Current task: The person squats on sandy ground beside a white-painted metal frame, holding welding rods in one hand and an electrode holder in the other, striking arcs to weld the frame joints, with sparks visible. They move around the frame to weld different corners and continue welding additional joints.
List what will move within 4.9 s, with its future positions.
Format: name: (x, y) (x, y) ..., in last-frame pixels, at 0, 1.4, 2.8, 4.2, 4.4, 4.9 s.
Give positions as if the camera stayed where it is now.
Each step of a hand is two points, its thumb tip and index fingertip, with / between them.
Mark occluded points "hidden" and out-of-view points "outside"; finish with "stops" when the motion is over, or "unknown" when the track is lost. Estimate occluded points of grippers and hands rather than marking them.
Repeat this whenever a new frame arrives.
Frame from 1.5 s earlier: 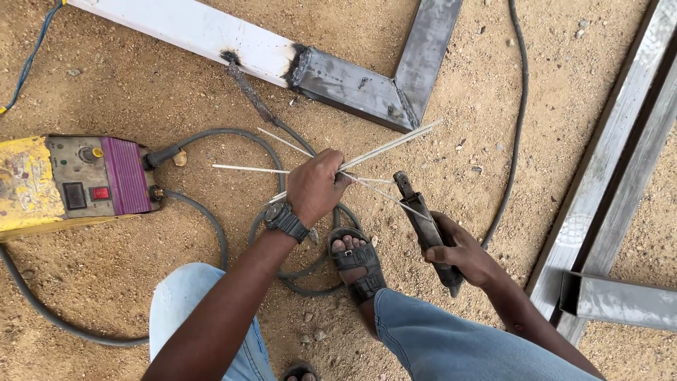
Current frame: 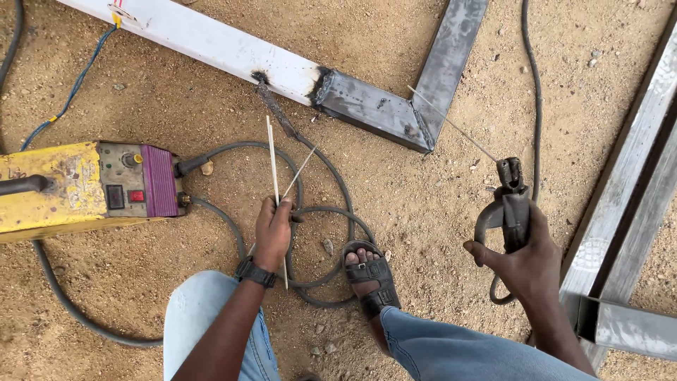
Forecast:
black electrode holder: (513, 214) (507, 221) (488, 228) (482, 245) (473, 249) (466, 249)
single welding rod: (454, 125) (453, 135) (442, 147) (450, 143) (438, 154) (428, 159)
right hand: (466, 250)/(527, 206) (463, 260)/(528, 210) (452, 269)/(509, 214) (456, 269)/(487, 253) (450, 273)/(481, 267) (447, 275)/(475, 267)

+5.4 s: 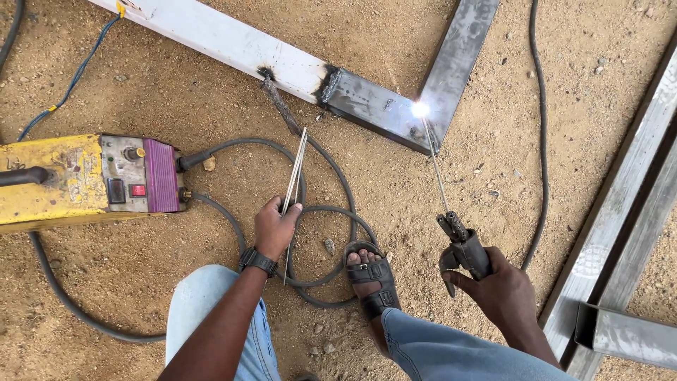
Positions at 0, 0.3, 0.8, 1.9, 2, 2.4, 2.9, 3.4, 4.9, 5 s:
single welding rod: (435, 164) (435, 165) (442, 155) (434, 159) (434, 160) (438, 155) (434, 158) (443, 151) stops
right hand: (448, 280)/(477, 272) (448, 280)/(477, 274) (452, 275)/(481, 263) (446, 272)/(475, 260) (446, 272)/(476, 261) (449, 271)/(476, 258) (445, 272)/(474, 261) (450, 272)/(478, 257) stops

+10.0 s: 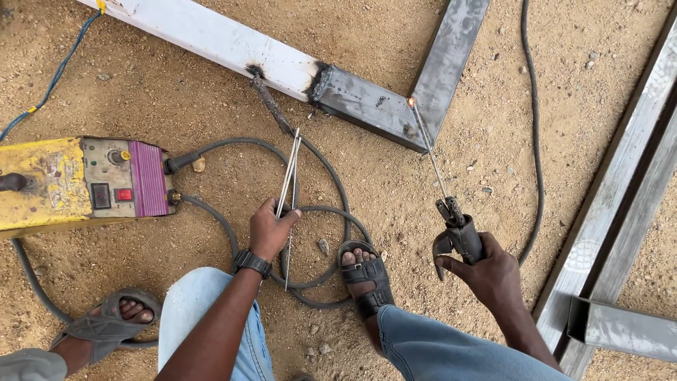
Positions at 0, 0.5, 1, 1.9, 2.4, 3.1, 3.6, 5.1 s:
black electrode holder: (462, 237) (462, 240) (466, 236) (468, 223) (381, 245) (370, 239) (368, 235) (366, 231)
bunch of welding rods: (285, 205) (285, 205) (285, 206) (272, 201) (243, 198) (229, 206) (223, 209) (231, 207)
single welding rod: (431, 152) (429, 156) (437, 148) (449, 127) (331, 163) (324, 168) (324, 165) (323, 162)
left hand: (298, 212)/(289, 213) (298, 213)/(288, 213) (297, 213)/(288, 212) (283, 211)/(277, 209) (261, 209)/(252, 210) (248, 215)/(239, 216) stops
right hand: (440, 263)/(469, 252) (441, 266)/(469, 250) (442, 263)/(472, 248) (453, 252)/(473, 228) (397, 267)/(387, 232) (386, 259)/(379, 227) (384, 256)/(376, 224) (381, 252)/(374, 220)

